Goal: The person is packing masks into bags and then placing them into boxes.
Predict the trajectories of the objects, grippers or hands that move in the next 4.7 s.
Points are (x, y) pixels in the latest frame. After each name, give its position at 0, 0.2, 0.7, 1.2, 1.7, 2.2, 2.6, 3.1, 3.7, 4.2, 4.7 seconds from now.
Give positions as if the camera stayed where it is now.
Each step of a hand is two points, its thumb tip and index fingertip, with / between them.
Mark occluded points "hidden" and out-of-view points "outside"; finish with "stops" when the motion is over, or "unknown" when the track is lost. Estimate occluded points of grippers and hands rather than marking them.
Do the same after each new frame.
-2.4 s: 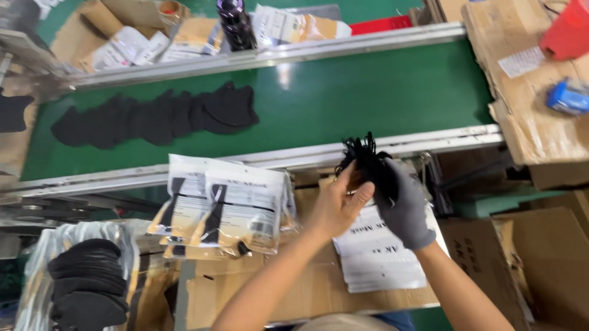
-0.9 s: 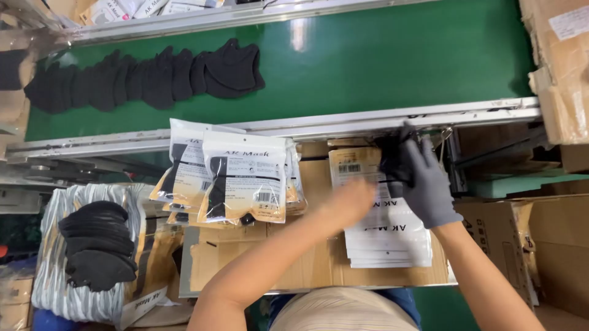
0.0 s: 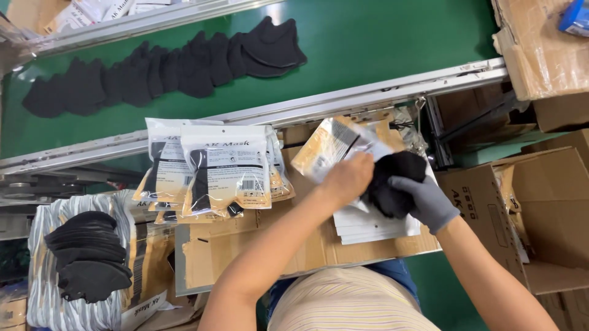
stack of black masks: (396, 182) (404, 182) (382, 224) hidden hidden hidden hidden hidden hidden hidden hidden
white and orange mask bag: (339, 156) (345, 159) (337, 238) (314, 224) (202, 165) (207, 177) (206, 161) stops
stack of black masks: (198, 64) (198, 64) (198, 64) (198, 64) (198, 64) (198, 64) (198, 64) (198, 64) (314, 15) (356, 9) (388, 18)
left hand: (367, 167)/(368, 162) (376, 184)/(379, 171) (378, 213)/(378, 193) (345, 212)/(345, 206) (178, 116)/(177, 126) (208, 168)/(171, 140) (202, 131)/(170, 94) (206, 75)/(201, 49) (271, 53)/(268, 25) (336, 52)/(344, 17) (323, 57)/(335, 19)
right hand: (390, 188)/(387, 177) (391, 188)/(389, 181) (367, 241)/(355, 227) (361, 221)/(360, 195) (299, 204)/(304, 196) (280, 195)/(250, 166) (333, 155)/(327, 109) (473, 65)/(492, 56) (458, 40)/(488, 45) (392, 41)/(405, 29) (447, 42)/(430, 39)

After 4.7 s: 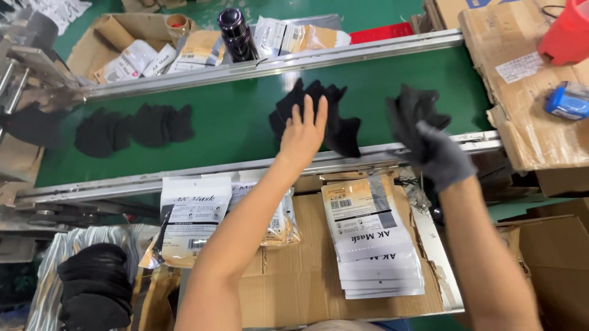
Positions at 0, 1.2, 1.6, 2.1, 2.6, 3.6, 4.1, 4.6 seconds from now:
stack of black masks: (354, 120) (369, 213) (361, 213) (381, 196) (390, 202) (382, 235) hidden hidden
white and orange mask bag: (362, 214) (362, 214) (362, 214) (362, 214) (350, 220) (341, 237) (329, 306) (346, 295)
left hand: (311, 126)/(321, 97) (351, 245)/(347, 180) (346, 229)/(349, 177) (351, 234)/(348, 204) (358, 255)/(361, 250) (369, 271)/(365, 247) (352, 287)/(359, 284) (336, 248)/(331, 251)
right hand: (419, 122)/(405, 118) (360, 242)/(373, 187) (348, 235)/(351, 193) (379, 230)/(374, 192) (397, 224)/(390, 194) (355, 270)/(352, 257) (351, 312)/(346, 298) (370, 299)/(365, 289)

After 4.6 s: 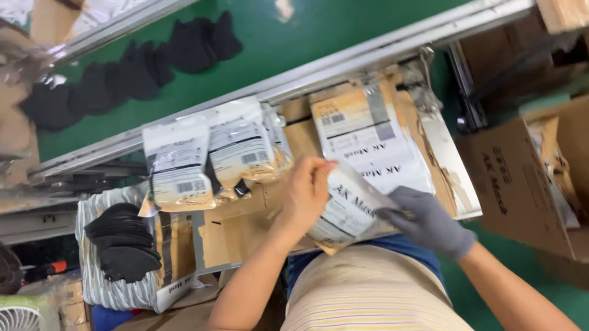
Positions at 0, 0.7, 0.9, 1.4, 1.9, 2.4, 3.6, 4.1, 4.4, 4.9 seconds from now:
white and orange mask bag: (179, 165) (179, 165) (175, 176) (153, 190) hidden hidden hidden hidden hidden hidden
white and orange mask bag: (345, 210) (92, 167) (154, 154) (176, 144) (243, 136) outside hidden hidden hidden hidden
pile of filled mask bags: (230, 152) (230, 152) (209, 175) (185, 186) (206, 149) (533, 89) (557, 194) (578, 199) stops
stack of black masks: (133, 72) (133, 72) (133, 72) (133, 72) (133, 72) (133, 72) (133, 72) (133, 72) (133, 72) (205, 57)
left hand: (333, 162)/(327, 166) (185, 168)/(124, 150) (179, 170)/(146, 167) (169, 202)/(175, 197) unknown
right hand: (380, 209)/(375, 200) (239, 129)/(248, 127) (240, 142)/(267, 118) (219, 152)/(227, 136) (239, 139)/(249, 116) (507, 179)/(493, 139) (518, 206)/(577, 192) (535, 178)/(580, 156) unknown

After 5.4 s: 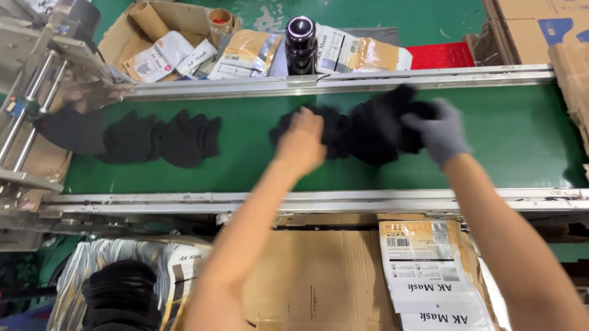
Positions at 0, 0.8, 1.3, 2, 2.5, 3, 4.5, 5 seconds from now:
stack of black masks: (354, 129) (383, 172) (392, 243) (417, 244) (455, 267) (402, 310) (333, 322) hidden
white and orange mask bag: (423, 262) (423, 262) (423, 262) (423, 262) (413, 274) (393, 287) outside outside
left hand: (315, 141)/(312, 121) (408, 211)/(403, 170) (415, 282)/(425, 222) (410, 299)/(413, 293) (427, 300)/(424, 292) (423, 307)/(426, 294) outside outside
right hand: (410, 120)/(420, 109) (422, 197)/(428, 171) (422, 284)/(445, 225) (453, 275)/(444, 235) (482, 303)/(471, 265) (433, 313)/(423, 299) outside outside/(434, 328)

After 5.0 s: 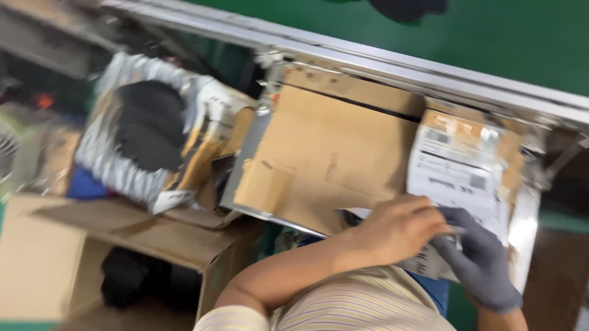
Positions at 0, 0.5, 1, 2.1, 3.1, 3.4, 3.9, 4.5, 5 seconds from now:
white and orange mask bag: (410, 244) (339, 163) (325, 128) stops
stack of empty mask bags: (457, 175) (457, 175) (457, 178) (451, 180) (464, 210) (465, 181) stops
stack of black masks: (405, 7) (405, 7) (405, 7) (405, 7) (405, 7) (405, 7) outside outside outside
white and orange mask bag: hidden hidden hidden hidden (472, 200) (478, 160) stops
left hand: (446, 232)/(440, 227) (321, 131)/(322, 125) (424, 172)/(413, 139) (475, 185)/(475, 185) outside (441, 53)/(445, 38) (292, 4)/outside (385, 11)/outside (478, 28)/outside
right hand: (440, 240)/(439, 222) (452, 231)/(455, 223) (471, 186)/(515, 171) (486, 210)/(483, 203) (492, 227)/(496, 215) (521, 196)/(561, 178) outside outside (503, 28)/(507, 17)

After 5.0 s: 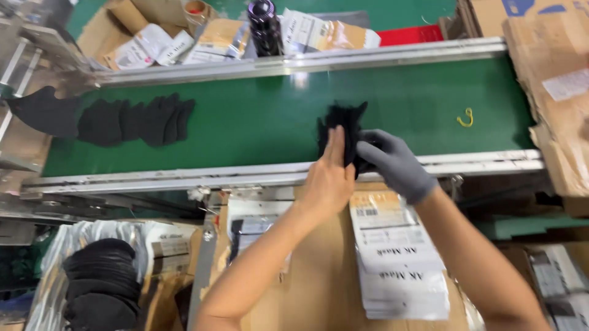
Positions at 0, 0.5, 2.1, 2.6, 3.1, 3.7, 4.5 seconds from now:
stack of black masks: (343, 138) (390, 228) hidden (426, 230) (433, 220) (469, 271) (435, 295)
white and orange mask bag: (391, 230) (391, 230) (395, 276) (358, 106) (310, 8) hidden hidden
left hand: (342, 162)/(331, 126) (388, 250)/(383, 183) (361, 273)/(357, 252) (313, 96)/(325, 84) (306, 24)/(297, 19) (375, 313)/(373, 301) (382, 321)/(382, 312)
right hand: (360, 155)/(361, 142) (388, 251)/(405, 193) unknown

